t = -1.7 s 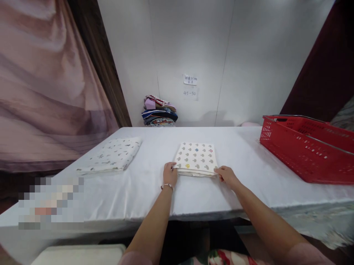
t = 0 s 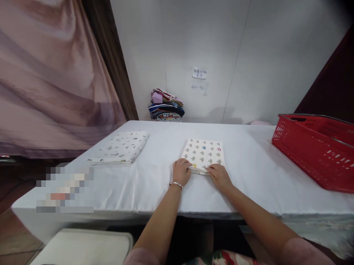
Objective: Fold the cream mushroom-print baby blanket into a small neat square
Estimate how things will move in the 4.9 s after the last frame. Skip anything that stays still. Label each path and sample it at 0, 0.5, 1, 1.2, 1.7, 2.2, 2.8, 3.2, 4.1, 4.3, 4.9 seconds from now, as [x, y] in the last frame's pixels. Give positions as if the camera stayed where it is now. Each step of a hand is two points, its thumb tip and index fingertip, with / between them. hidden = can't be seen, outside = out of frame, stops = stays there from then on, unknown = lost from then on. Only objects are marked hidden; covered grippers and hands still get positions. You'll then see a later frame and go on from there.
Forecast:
cream mushroom-print baby blanket: [204, 155] [204, 154] [202, 155] [201, 155] [203, 157] [204, 156] [199, 157] [206, 158] [201, 159] [190, 160] [181, 158]
left hand: [187, 169]/[193, 166] [200, 161]/[200, 154] [198, 163]/[197, 156] [198, 159]/[196, 155] [195, 153]/[192, 147] [192, 151]/[187, 145] [185, 155]/[180, 153] [195, 158]/[187, 156] [186, 161]/[185, 164] [172, 158]/[172, 161] [163, 155]/[163, 156]
right hand: [209, 171]/[205, 170] [209, 173]/[204, 171] [204, 152]/[206, 147] [204, 154]/[207, 149] [206, 146]/[209, 141] [216, 148]/[219, 144] [214, 159]/[217, 149] [229, 161]/[229, 151] [201, 162]/[200, 157] [194, 170]/[192, 163] [199, 156]/[200, 151]

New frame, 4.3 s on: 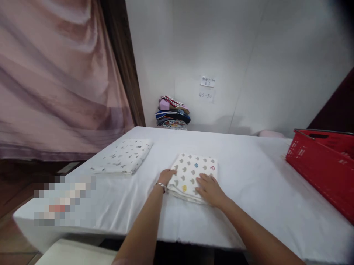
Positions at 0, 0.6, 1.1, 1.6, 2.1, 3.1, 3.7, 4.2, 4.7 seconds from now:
cream mushroom-print baby blanket: [194, 175] [184, 172] [179, 166] stops
left hand: [174, 171]/[174, 175] [166, 167]/[165, 168] [190, 173]/[186, 167] [187, 180]/[189, 175] [187, 177]/[187, 173] [187, 185]/[191, 183] [183, 189]/[191, 184] [176, 187]/[180, 179] [153, 171]/[156, 168]
right hand: [198, 189]/[195, 180] [204, 172]/[205, 166] [202, 177]/[201, 173] [197, 187]/[192, 183] [197, 173]/[196, 173] [194, 173]/[195, 174] [190, 173]/[194, 175] [187, 180]/[190, 183] [186, 181]/[189, 184]

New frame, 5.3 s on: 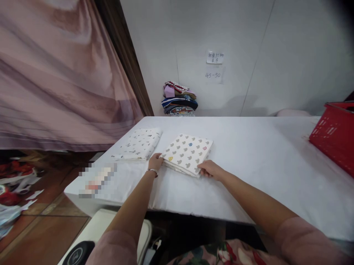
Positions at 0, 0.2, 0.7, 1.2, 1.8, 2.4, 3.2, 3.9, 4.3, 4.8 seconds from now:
left hand: [162, 157]/[162, 155] [161, 157]/[162, 156] [161, 158]/[162, 156] [161, 158]/[161, 156] [164, 154]/[166, 148] [201, 172]/[199, 159] [200, 167]/[198, 159] [188, 147]/[185, 142] [195, 146]/[192, 141] [206, 148]/[202, 151]
right hand: [198, 167]/[200, 170] [197, 168]/[201, 171] [195, 165]/[199, 170] [195, 169]/[198, 175] [195, 170]/[199, 174] [212, 151]/[209, 149] [208, 144]/[210, 146] stops

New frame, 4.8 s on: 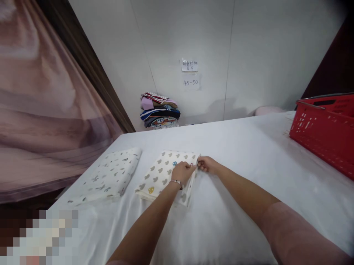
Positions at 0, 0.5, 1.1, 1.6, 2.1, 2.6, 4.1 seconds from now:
left hand: [193, 166]/[190, 170] [188, 167]/[188, 170] [181, 169]/[180, 162] [182, 170]/[181, 165] [188, 179]/[187, 175] [188, 176]/[186, 179] [168, 168]/[163, 162]
right hand: [198, 160]/[198, 163] [197, 159]/[197, 163] [195, 160]/[200, 162] [195, 166]/[200, 171] [197, 175]/[198, 176] [195, 175]/[196, 177] [192, 179]/[198, 181]

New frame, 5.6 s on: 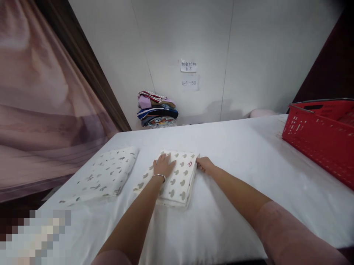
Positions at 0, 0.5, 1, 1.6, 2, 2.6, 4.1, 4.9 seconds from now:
cream mushroom-print baby blanket: [169, 175] [169, 175] [169, 176] [171, 178] [171, 178] [171, 179] [171, 176] [187, 184]
left hand: [174, 161]/[170, 155] [174, 161]/[169, 155] [181, 186]/[181, 175] [184, 205]/[183, 189] [179, 203]/[183, 192] [178, 206]/[184, 196] [141, 191]/[144, 184] [170, 218]/[174, 213]
right hand: [194, 160]/[199, 162] [195, 160]/[199, 161] [189, 172]/[197, 174] [185, 188]/[194, 190] [187, 190]/[195, 191] [194, 187]/[194, 187] [186, 204]/[178, 203] [212, 200]/[207, 194]

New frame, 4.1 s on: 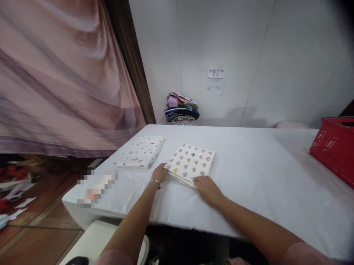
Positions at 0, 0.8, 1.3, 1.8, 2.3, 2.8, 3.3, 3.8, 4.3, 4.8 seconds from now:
cream mushroom-print baby blanket: [190, 163] [204, 169] [203, 169] [204, 170] [203, 170] [202, 172] [203, 169] [202, 162] stops
left hand: [165, 169]/[167, 165] [188, 190]/[191, 188] [197, 180]/[199, 176] [183, 154]/[179, 154] [190, 155]/[186, 150] [195, 162]/[190, 154] [188, 161]/[178, 157] [189, 154]/[185, 151] [195, 175]/[195, 172] [194, 178]/[195, 177]
right hand: [201, 186]/[194, 184] [223, 186]/[219, 183] [207, 172]/[206, 164] [207, 172]/[206, 164] [206, 168]/[204, 160] [201, 155]/[203, 148] [219, 168]/[221, 158] [223, 176]/[225, 167] [220, 182]/[214, 177] [217, 182]/[212, 180]

